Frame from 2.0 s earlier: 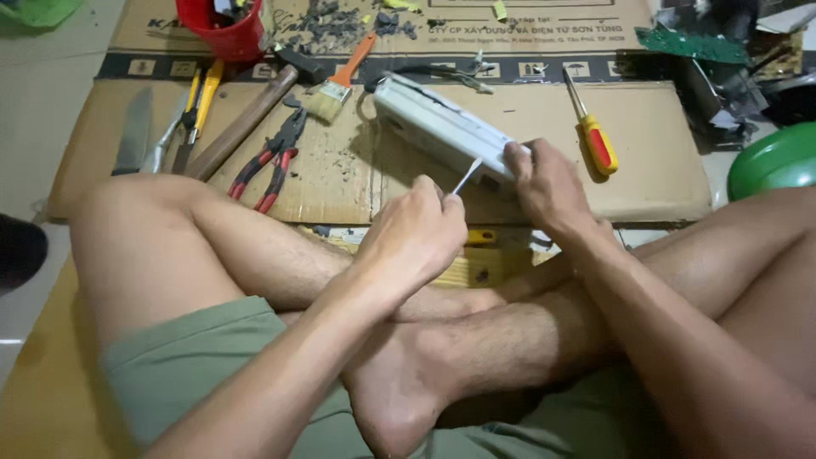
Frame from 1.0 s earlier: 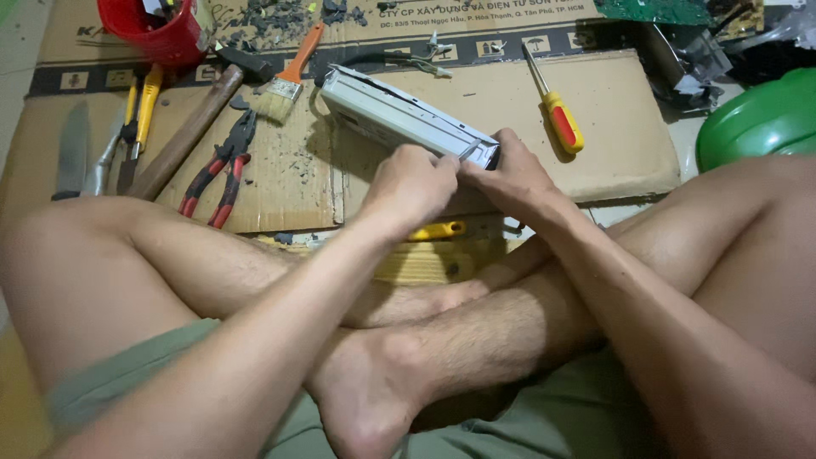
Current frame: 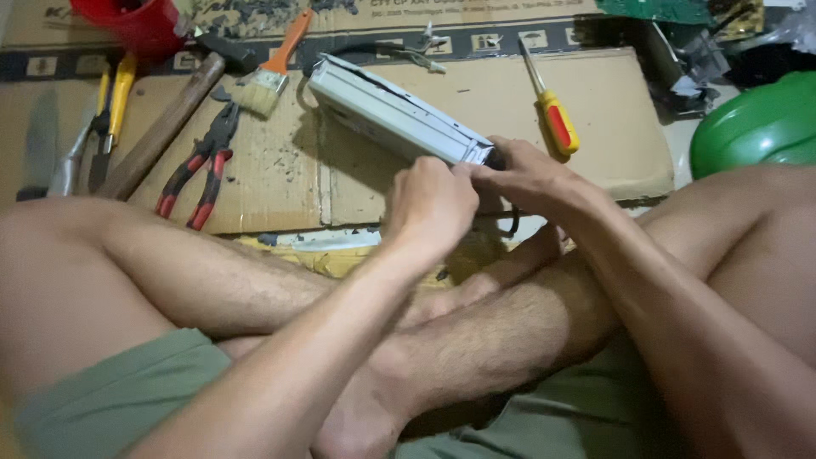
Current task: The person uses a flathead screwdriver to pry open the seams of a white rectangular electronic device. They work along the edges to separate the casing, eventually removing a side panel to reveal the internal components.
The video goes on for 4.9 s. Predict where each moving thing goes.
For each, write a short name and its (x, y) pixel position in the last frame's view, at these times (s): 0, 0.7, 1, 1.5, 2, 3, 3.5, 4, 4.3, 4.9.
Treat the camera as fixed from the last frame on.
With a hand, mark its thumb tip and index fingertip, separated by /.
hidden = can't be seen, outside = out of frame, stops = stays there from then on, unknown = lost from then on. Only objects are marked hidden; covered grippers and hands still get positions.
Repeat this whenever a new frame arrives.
white rectangular electronic device: (398, 116) (383, 125) (376, 135) (375, 145) (369, 141) (373, 145) (393, 110) (392, 110) (393, 105) (365, 148)
flathead screwdriver with dark handle: (462, 171) (438, 193) (428, 202) (412, 217) (409, 213) (401, 205) (384, 175) (399, 133) (413, 125) (380, 204)
left hand: (464, 171)/(460, 197) (440, 190)/(430, 195) (414, 217)/(409, 225) (399, 232)/(386, 252) (400, 227)/(391, 236) (394, 211)/(394, 241) (381, 185)/(378, 209) (390, 138)/(380, 152) (413, 141)/(394, 153) (387, 227)/(372, 250)
right hand: (456, 175)/(468, 160) (452, 204)/(459, 169) (451, 209)/(456, 183) (424, 210)/(461, 171) (438, 221)/(459, 188) (439, 189)/(456, 192) (470, 127)/(474, 149) (480, 120)/(481, 145) (470, 132)/(476, 143) (421, 208)/(446, 150)

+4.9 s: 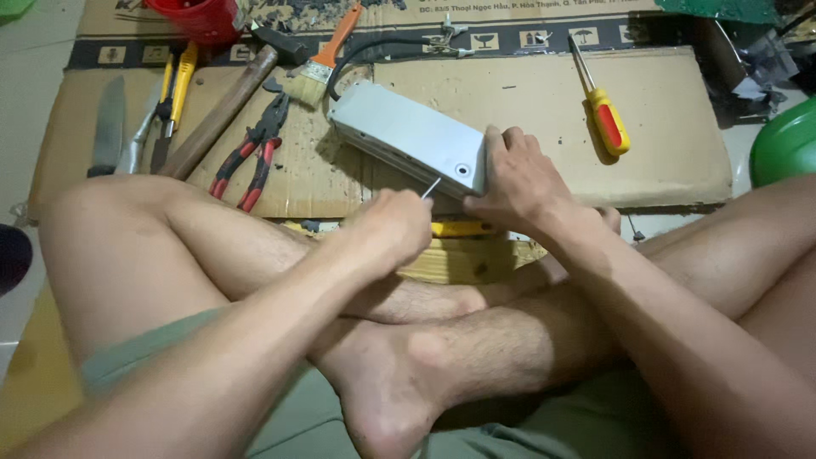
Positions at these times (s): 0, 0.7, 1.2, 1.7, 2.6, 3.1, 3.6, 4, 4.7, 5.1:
flathead screwdriver with dark handle: (425, 195) (425, 194) (425, 193) (427, 188) (430, 179) (427, 184) (373, 183) (304, 165) (264, 153) (266, 144)
left hand: (432, 218)/(414, 240) (443, 206)/(416, 224) (430, 205)/(413, 234) (442, 200)/(420, 199) (415, 198)/(407, 210) (414, 212)/(405, 217) (376, 188)/(365, 214) (312, 187)/(287, 201) (266, 171)/(259, 186) (264, 166)/(264, 184)
right hand: (463, 202)/(491, 145) (468, 204)/(495, 160) (462, 203)/(489, 138) (448, 201)/(486, 155) (481, 181)/(479, 139) (482, 171)/(471, 139) (444, 197)/(474, 129) (458, 193)/(471, 120) (384, 175)/(389, 99) (417, 172)/(389, 90)

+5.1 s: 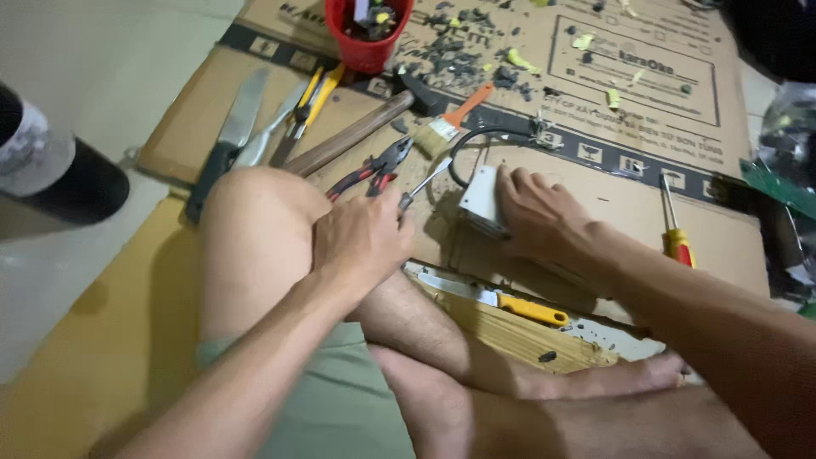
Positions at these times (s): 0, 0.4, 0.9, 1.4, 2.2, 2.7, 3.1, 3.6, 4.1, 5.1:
white rectangular electronic device: (504, 212) (552, 251) (545, 252) (558, 240) (539, 244) (583, 228) (580, 227) (578, 241) (549, 242) (540, 239)
flathead screwdriver with dark handle: (412, 195) (408, 193) (407, 193) (405, 191) (443, 217) (525, 191) (537, 200) hidden hidden hidden
left hand: (408, 215)/(391, 225) (398, 212)/(383, 223) (403, 211)/(386, 221) (402, 209)/(386, 220) (444, 210)/(430, 227) (532, 201)/(510, 209) (535, 208)/(522, 210) (547, 193)/(534, 194) (534, 221)/(521, 223) (530, 238)/(507, 227)
right hand: (506, 249)/(504, 173) (529, 295)/(486, 240) (545, 196)/(599, 237) (519, 215)/(563, 201) (528, 265)/(562, 227) (586, 225)/(579, 216) (583, 225)/(575, 216) (568, 231)/(582, 227) (539, 254)/(570, 237) (522, 271)/(562, 238)

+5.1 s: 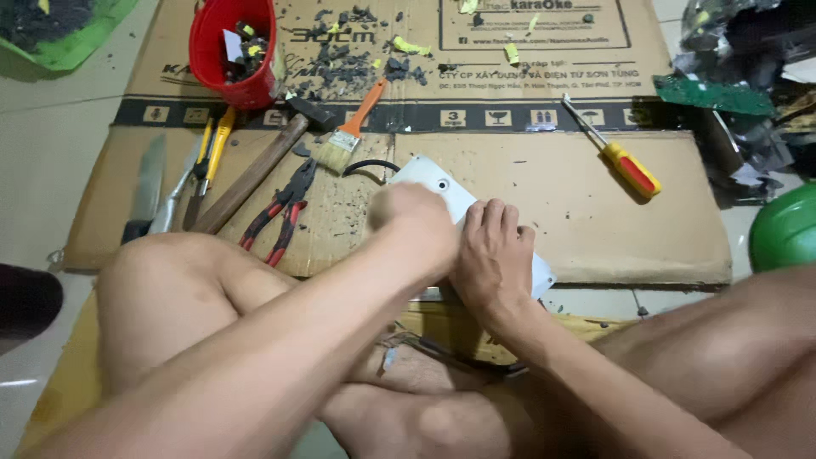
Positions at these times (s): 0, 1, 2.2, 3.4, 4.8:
white rectangular electronic device: (464, 219) (488, 201) (492, 233) (491, 197) (493, 198)
flathead screwdriver with dark handle: hidden (448, 215) hidden (531, 251) (538, 252)
left hand: (437, 226)/(422, 219) (450, 233)/(441, 244) (479, 191)/(468, 192) (535, 278)/(516, 282) (554, 261)/(536, 281)
right hand: (455, 256)/(485, 212) (524, 222)/(526, 227) (514, 276)/(519, 220) (541, 249)/(564, 236) (537, 249)/(561, 239)

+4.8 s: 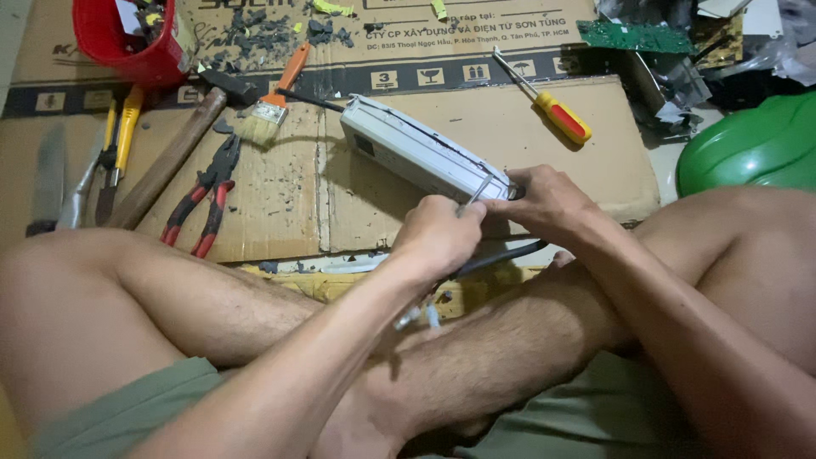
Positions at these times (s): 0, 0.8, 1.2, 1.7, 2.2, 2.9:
white rectangular electronic device: (425, 156) (423, 157) (422, 159) (420, 165) (415, 163) (391, 184)
left hand: (484, 209)/(473, 233) (489, 220)/(474, 243) (471, 207)/(457, 232) (453, 208)/(435, 240) (450, 216)/(428, 243) (418, 255)/(417, 274)
right hand: (472, 202)/(497, 191) (475, 207)/(498, 182) (474, 205)/(493, 193) (450, 223)/(472, 194) (454, 207)/(467, 196) (442, 249)/(468, 202)

